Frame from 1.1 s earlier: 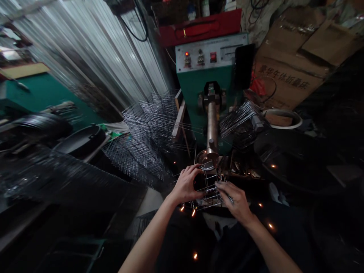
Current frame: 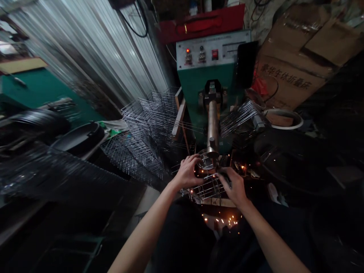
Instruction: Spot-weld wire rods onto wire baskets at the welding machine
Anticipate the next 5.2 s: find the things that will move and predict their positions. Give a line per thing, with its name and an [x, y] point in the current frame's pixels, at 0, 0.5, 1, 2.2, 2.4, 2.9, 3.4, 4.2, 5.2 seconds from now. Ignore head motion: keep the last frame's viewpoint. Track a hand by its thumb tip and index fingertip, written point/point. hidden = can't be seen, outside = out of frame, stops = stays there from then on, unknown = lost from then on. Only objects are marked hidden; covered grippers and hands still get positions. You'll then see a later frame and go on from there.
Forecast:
wire basket: [205, 184] [202, 175] [199, 170] [236, 187] [238, 184] [235, 179] [233, 178] [227, 175] [220, 169]
small bunch of short wire rods: [227, 180] [227, 175] [249, 190] hidden hidden hidden hidden hidden [241, 176]
left hand: [202, 181]/[202, 162] [203, 174]/[202, 157] [186, 185]/[177, 160] [223, 203]/[217, 180] [224, 202]/[218, 180] [223, 194]/[216, 175] [222, 192]/[214, 173] [219, 181]/[211, 166] [210, 183]/[197, 157]
right hand: [220, 175]/[218, 173] [220, 171]/[219, 173] [237, 184]/[236, 183] [232, 202]/[217, 196] [230, 201]/[217, 196] [226, 193]/[215, 190] [224, 189]/[215, 187] [220, 178]/[213, 175] [233, 173]/[229, 172]

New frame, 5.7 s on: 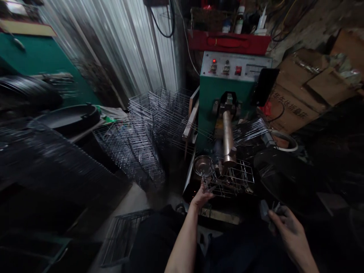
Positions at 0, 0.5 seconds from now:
wire basket: [229, 178] [211, 204]
small bunch of short wire rods: [276, 211] [264, 230]
left hand: [213, 194]/[207, 176] [195, 220]/[188, 186]
right hand: [268, 210]/[272, 212] [282, 241]/[258, 224]

